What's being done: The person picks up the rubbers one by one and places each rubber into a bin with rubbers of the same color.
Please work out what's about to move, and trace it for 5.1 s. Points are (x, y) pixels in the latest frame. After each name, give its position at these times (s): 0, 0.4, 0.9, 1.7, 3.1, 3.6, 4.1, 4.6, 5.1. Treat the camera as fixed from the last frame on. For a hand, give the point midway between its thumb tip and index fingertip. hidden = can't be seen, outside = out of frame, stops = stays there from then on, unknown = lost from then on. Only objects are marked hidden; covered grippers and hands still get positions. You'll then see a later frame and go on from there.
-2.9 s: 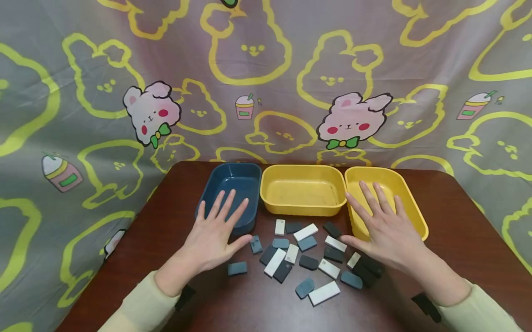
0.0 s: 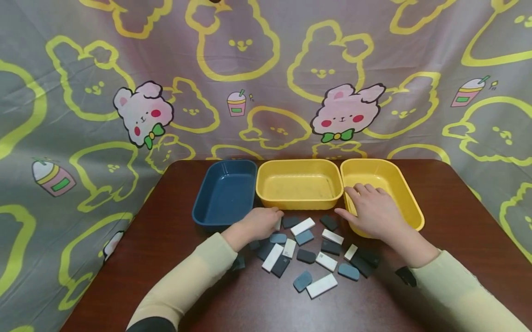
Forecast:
short white rubber: (278, 223) (269, 222) (245, 199) (227, 172) (225, 183) stops
left hand: (280, 223) (272, 223) (249, 201) (229, 175) (225, 174) (227, 181) (233, 177) (254, 213) (277, 264)
right hand: (341, 202) (333, 199) (301, 205) (241, 229) (243, 224) (243, 223) (251, 217) (300, 211) (335, 209)

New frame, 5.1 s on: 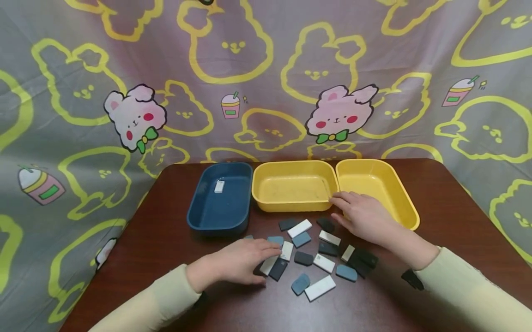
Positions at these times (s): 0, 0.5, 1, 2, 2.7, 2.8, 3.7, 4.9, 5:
long white rubber: (269, 264) (269, 264) (271, 262) (261, 249) (226, 198) (225, 193) (230, 183) stops
left hand: (274, 268) (274, 270) (274, 269) (264, 254) (230, 201) (228, 196) (231, 184) stops
right hand: (331, 211) (350, 210) (351, 210) (320, 208) (270, 214) (264, 216) (244, 230) stops

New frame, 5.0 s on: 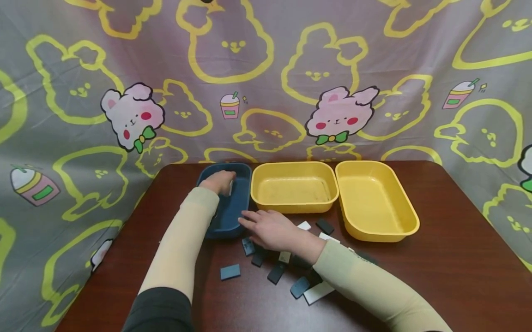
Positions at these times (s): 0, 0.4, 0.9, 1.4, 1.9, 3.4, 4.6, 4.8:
long white rubber: (303, 226) (303, 226) (303, 226) (291, 236) (290, 236) (297, 236) (244, 178) (240, 177)
left hand: (232, 186) (230, 185) (216, 183) (196, 193) stops
right hand: (243, 231) (246, 228) (277, 218) (294, 232) (293, 232) (297, 233) (245, 182) (240, 181)

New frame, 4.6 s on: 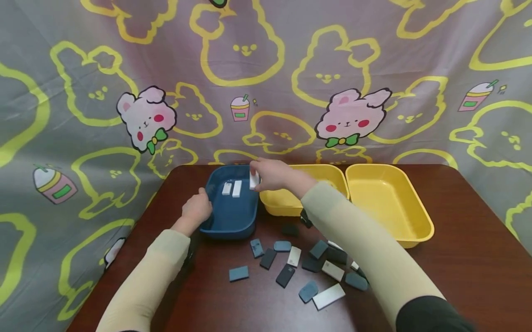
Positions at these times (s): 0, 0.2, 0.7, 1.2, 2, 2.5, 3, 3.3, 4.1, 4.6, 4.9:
long white rubber: (254, 180) (250, 179) (245, 189) hidden hidden (247, 193) (250, 189) stops
right hand: (254, 184) (249, 182) (245, 189) (247, 197) (246, 189) (246, 186) (257, 181) (268, 191) (282, 246) stops

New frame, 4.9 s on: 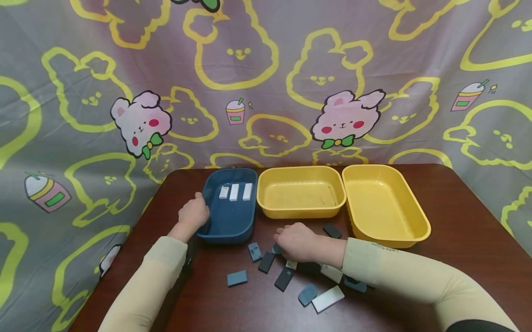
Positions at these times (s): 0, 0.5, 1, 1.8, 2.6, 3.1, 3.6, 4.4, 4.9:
rounded blue rubber: (277, 249) (276, 249) (277, 246) (283, 197) (272, 184) (272, 190) stops
left hand: (201, 201) (200, 202) (201, 201) (233, 188) (258, 198) stops
right hand: (281, 249) (282, 251) (282, 248) (285, 199) (277, 186) (279, 191) (279, 190) (285, 186) (274, 230)

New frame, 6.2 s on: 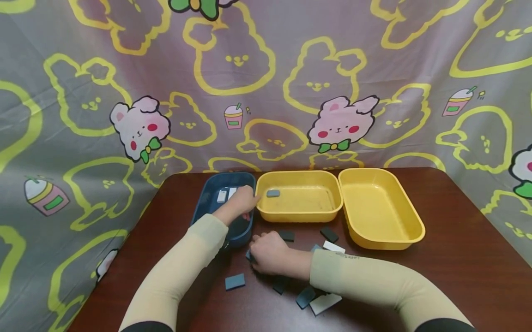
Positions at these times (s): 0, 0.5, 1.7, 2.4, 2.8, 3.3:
rectangular blue rubber: (249, 255) (250, 257) (277, 228) (285, 191) (275, 191) (271, 196)
right hand: (255, 259) (257, 258) (281, 232) (286, 195) (277, 193) (274, 201)

